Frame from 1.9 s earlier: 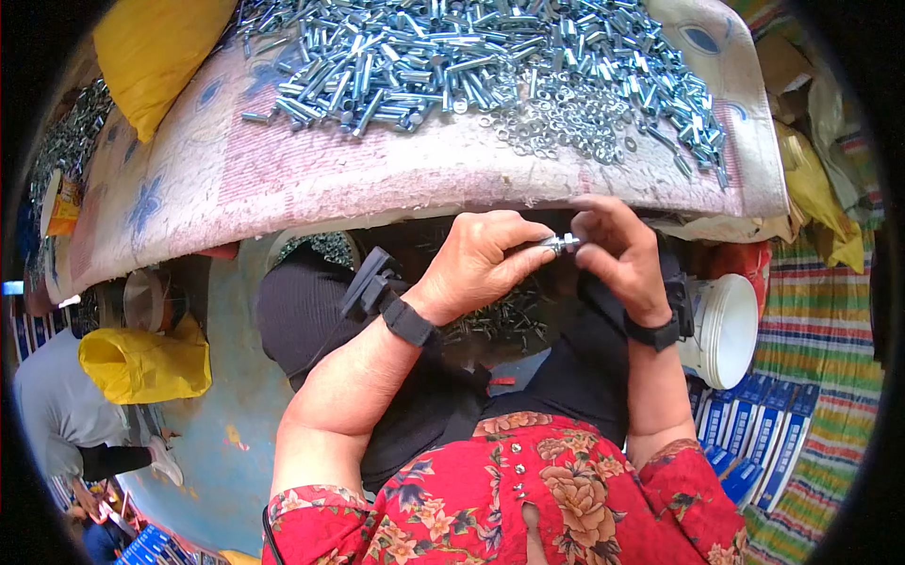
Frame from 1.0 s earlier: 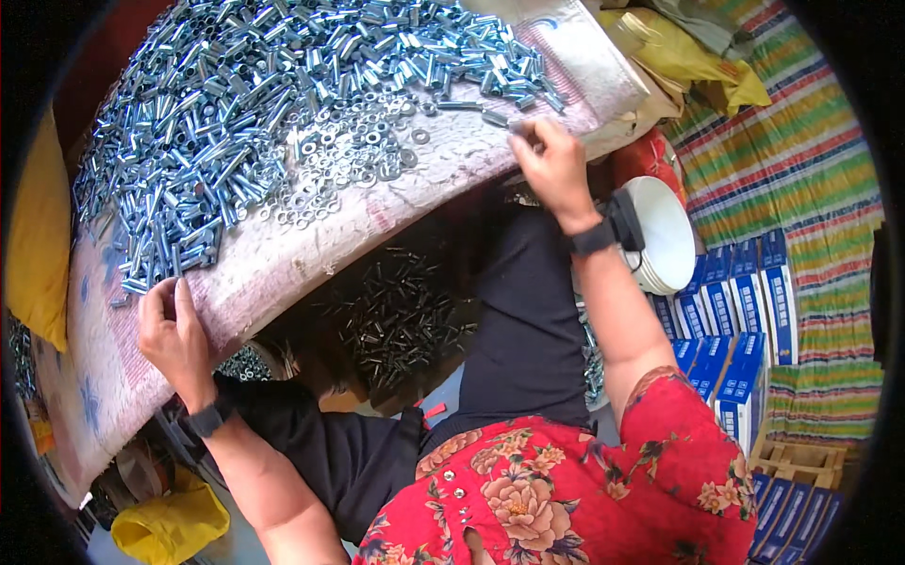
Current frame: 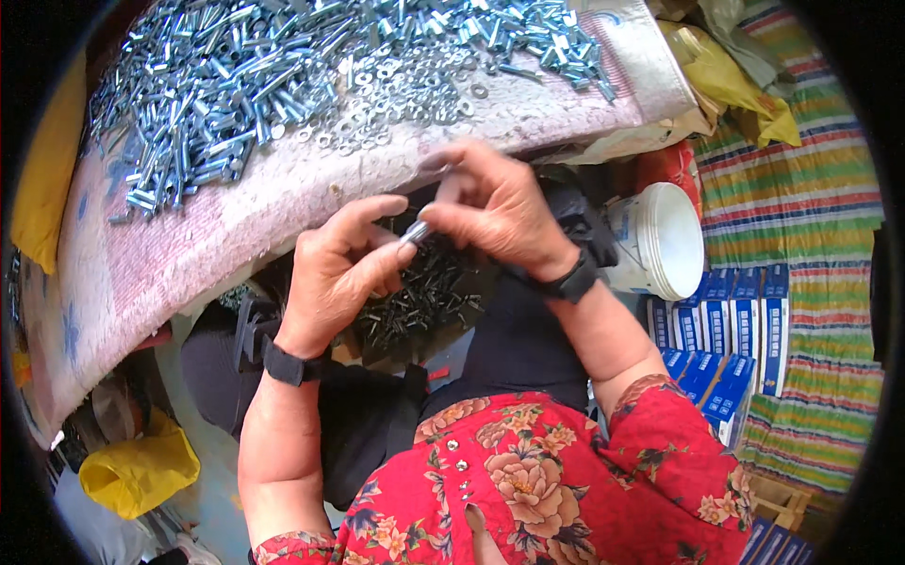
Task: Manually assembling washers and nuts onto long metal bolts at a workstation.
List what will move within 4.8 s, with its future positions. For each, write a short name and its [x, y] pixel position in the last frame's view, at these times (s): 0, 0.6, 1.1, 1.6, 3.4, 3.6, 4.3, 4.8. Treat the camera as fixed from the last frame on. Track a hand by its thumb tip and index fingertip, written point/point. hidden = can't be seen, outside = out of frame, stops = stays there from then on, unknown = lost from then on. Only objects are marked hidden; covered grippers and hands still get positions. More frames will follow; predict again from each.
long metal bolt: [412, 237] [447, 225] [412, 201] [404, 199] [407, 181] [411, 180] [410, 200] [366, 176]
small metal nut: hidden hidden hidden hidden [473, 78] [443, 132] [414, 195] hidden
left hand: [404, 249]/[402, 211] [418, 254]/[422, 227] [398, 222]/[412, 220] [391, 219]/[407, 220] [401, 200]/[419, 197] [402, 200]/[419, 197] [402, 219]/[407, 195] [357, 205]/[376, 188]
right hand: [426, 217]/[425, 174] [406, 229]/[418, 212] [466, 79]/[471, 78] [487, 102]/[487, 93] [468, 88]/[466, 73] [455, 145]/[434, 123] [409, 182]/[435, 181] [396, 245]/[387, 181]

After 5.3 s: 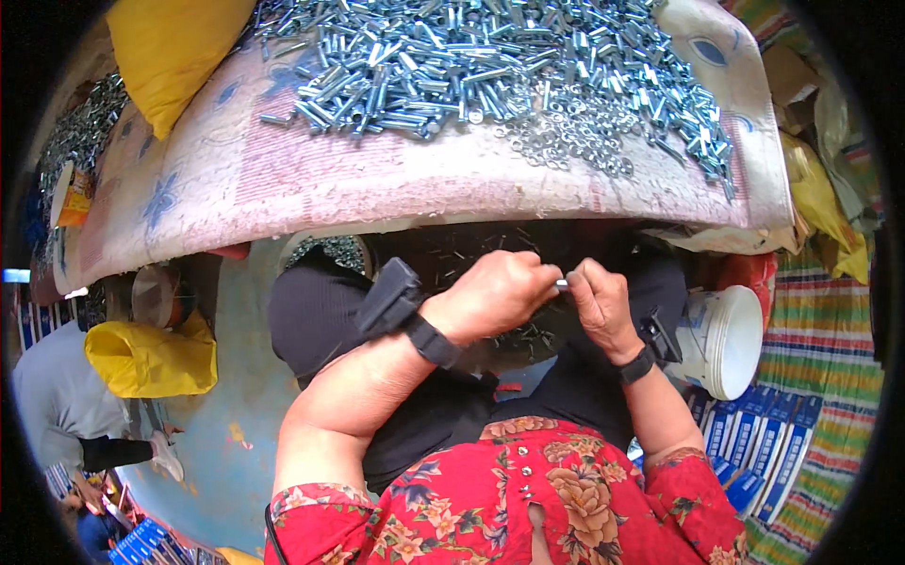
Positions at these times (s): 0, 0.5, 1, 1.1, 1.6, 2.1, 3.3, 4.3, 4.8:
metal sleeve: hidden hidden [300, 129] [303, 123] [323, 117] [488, 170] hidden hidden hidden
long metal bolt: hidden hidden hidden hidden [394, 96] [514, 164] [570, 229] [486, 173] [506, 179]
left hand: [551, 295]/[545, 288] [369, 118]/[345, 103] [279, 120]/[292, 118] [284, 119]/[297, 113] [309, 120]/[314, 101] [490, 194]/[492, 156] [548, 249]/[555, 233] [487, 190]/[493, 178] [503, 196]/[510, 188]
right hand: [565, 278]/[579, 291] [567, 293]/[575, 300] [443, 127]/[430, 101] [404, 89]/[376, 66] [416, 112]/[416, 101] [544, 185]/[535, 164] [576, 221]/[568, 224] [534, 162]/[540, 153] [567, 108]/[567, 118]

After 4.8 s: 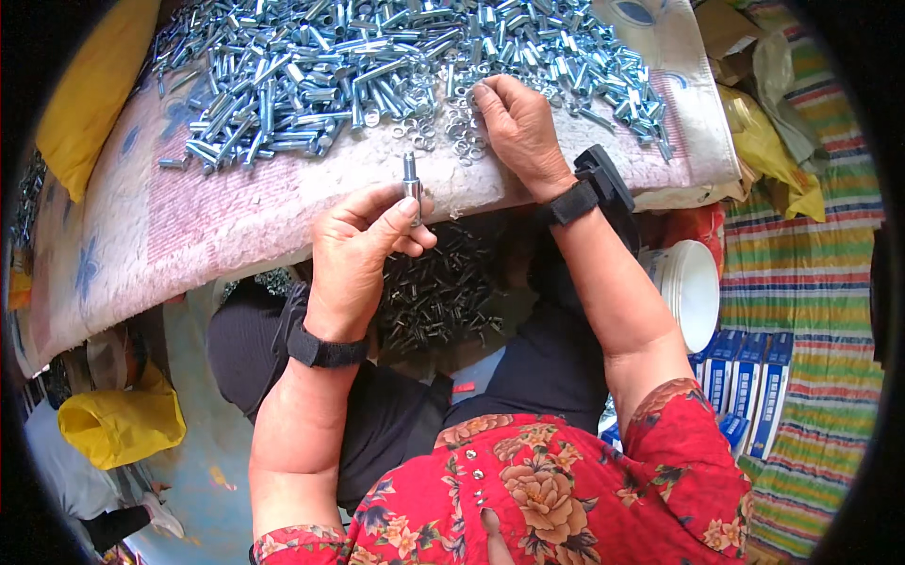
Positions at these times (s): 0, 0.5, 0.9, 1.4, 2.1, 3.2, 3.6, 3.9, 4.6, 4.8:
long metal bolt: [412, 184] [433, 185] [436, 182] [447, 183] [480, 189] [478, 196] [484, 207] [481, 213] [458, 192] [469, 235]
flat metal washer: hidden hidden hidden [512, 114] [487, 187] hidden hidden hidden hidden hidden
small metal nut: hidden hidden hidden hidden hidden [550, 129] [499, 201] [488, 206] hidden hidden
left hand: [409, 203]/[418, 192] [431, 207]/[439, 195] [432, 204]/[441, 194] [444, 207]/[449, 194] [468, 219]/[472, 188] [468, 219]/[470, 203] [474, 227]/[477, 213] [470, 230]/[473, 214] [451, 221]/[457, 204] [460, 253]/[464, 242]
right hand: [474, 91]/[476, 101] [497, 84]/[494, 85] [507, 97]/[500, 86] [520, 110]/[503, 98] [522, 162]/[502, 154] [556, 144]/[557, 131] [512, 209]/[504, 188] [497, 214]/[506, 198] [515, 225]/[521, 164] [486, 246]/[480, 211]

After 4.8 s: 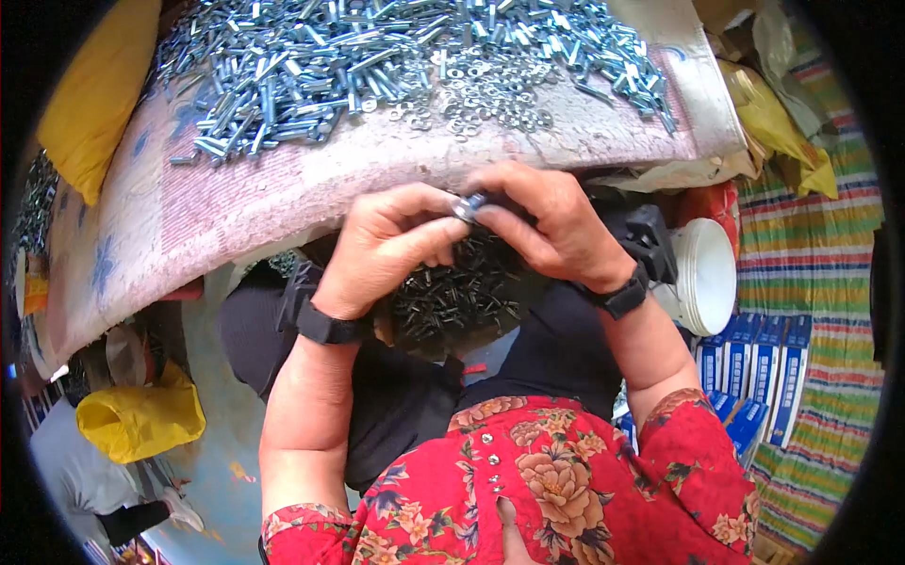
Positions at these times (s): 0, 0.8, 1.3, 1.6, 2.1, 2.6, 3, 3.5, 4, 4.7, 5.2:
long metal bolt: hidden hidden [403, 171] [415, 171] [419, 164] [417, 161] [440, 163] [483, 192] [467, 177] [451, 172] [478, 179]
metal sleeve: hidden hidden hidden [566, 77] [566, 71] [498, 148] [451, 164] hidden hidden hidden hidden
left hand: [459, 226]/[464, 216] [288, 143]/[288, 129] [384, 165]/[375, 146] [398, 168]/[386, 154] [397, 162]/[388, 152] [388, 154]/[380, 143] [415, 167]/[406, 153] [458, 210]/[465, 176] [452, 192]/[468, 184] [441, 184]/[456, 175] [472, 197]/[481, 180]
right hand: [483, 217]/[474, 182] [552, 212]/[557, 208] [573, 74]/[589, 70] [575, 86]/[574, 73] [556, 75]/[564, 69] [510, 154]/[508, 128] [459, 172]/[467, 165] [475, 180]/[478, 206] [571, 96]/[578, 98] [553, 82]/[560, 83] [499, 151]/[491, 158]

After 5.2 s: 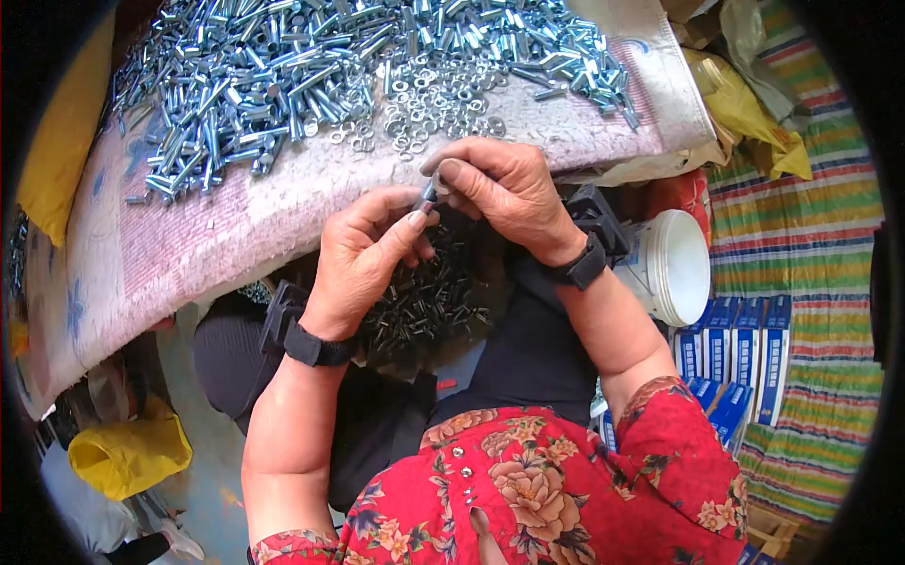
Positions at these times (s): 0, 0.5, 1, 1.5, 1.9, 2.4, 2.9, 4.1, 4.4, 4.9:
long metal bolt: [426, 199] [407, 185] [403, 178] [411, 184] [410, 198] [426, 211] [384, 192] hidden hidden hidden
small metal nut: hidden hidden [451, 93] [424, 171] [415, 190] hidden hidden hidden hidden hidden
long metal bolt: hidden hidden hidden hidden hidden hidden hidden hidden [222, 137] [227, 188]
left hand: [420, 219]/[429, 199] [401, 210]/[406, 189] [397, 206]/[404, 189] [402, 210]/[414, 200] [401, 219]/[410, 213] [420, 235]/[423, 217] [373, 211]/[385, 204] [266, 150]/[261, 130] [236, 136]/[229, 123] [219, 178]/[224, 158]
right hand: [444, 169]/[436, 177] [466, 123]/[438, 110] [459, 97]/[448, 81] [437, 182]/[421, 161] [438, 195]/[417, 170] [424, 178]/[471, 200] [433, 243]/[411, 194] [532, 198]/[539, 199] [538, 84]/[539, 79] [277, 95]/[281, 81]

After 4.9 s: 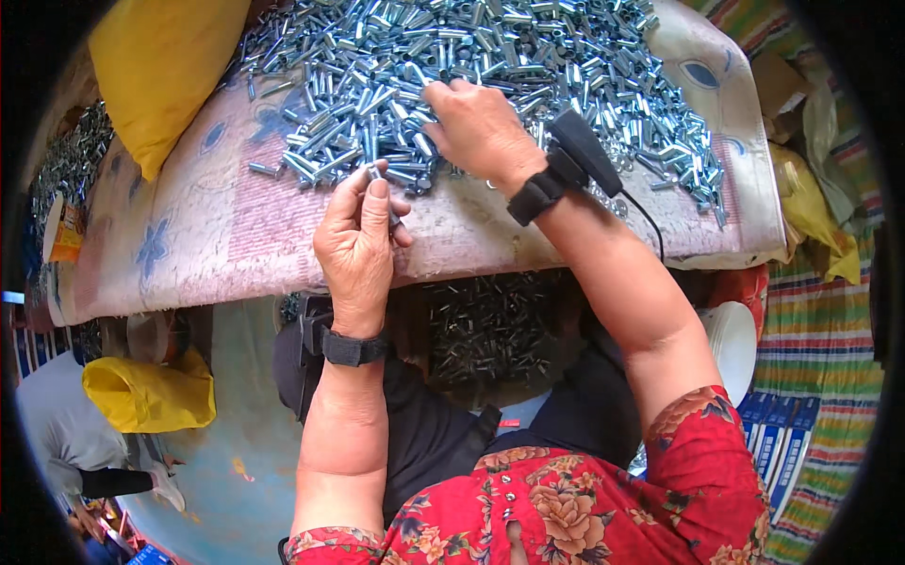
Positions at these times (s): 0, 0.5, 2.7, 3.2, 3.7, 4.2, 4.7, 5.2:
long metal bolt: [382, 195] [386, 185] [543, 258] [542, 260] [557, 267] [552, 260] [559, 259] [549, 243]
flat metal washer: hidden hidden [611, 197] [646, 187] [607, 236] [571, 257] [566, 256] hidden
left hand: [379, 183]/[383, 165] [388, 188]/[395, 171] [541, 282]/[542, 259] [540, 282]/[540, 259] [553, 289]/[556, 264] [542, 281]/[548, 255] [547, 280]/[550, 254] [539, 268]/[542, 251]
right hand: [435, 119]/[439, 107] [434, 122]/[442, 108] [615, 208]/[614, 193] [646, 184]/[646, 190] [615, 237]/[608, 227] [582, 236]/[569, 245] [571, 228]/[563, 249] [563, 249]/[554, 237]

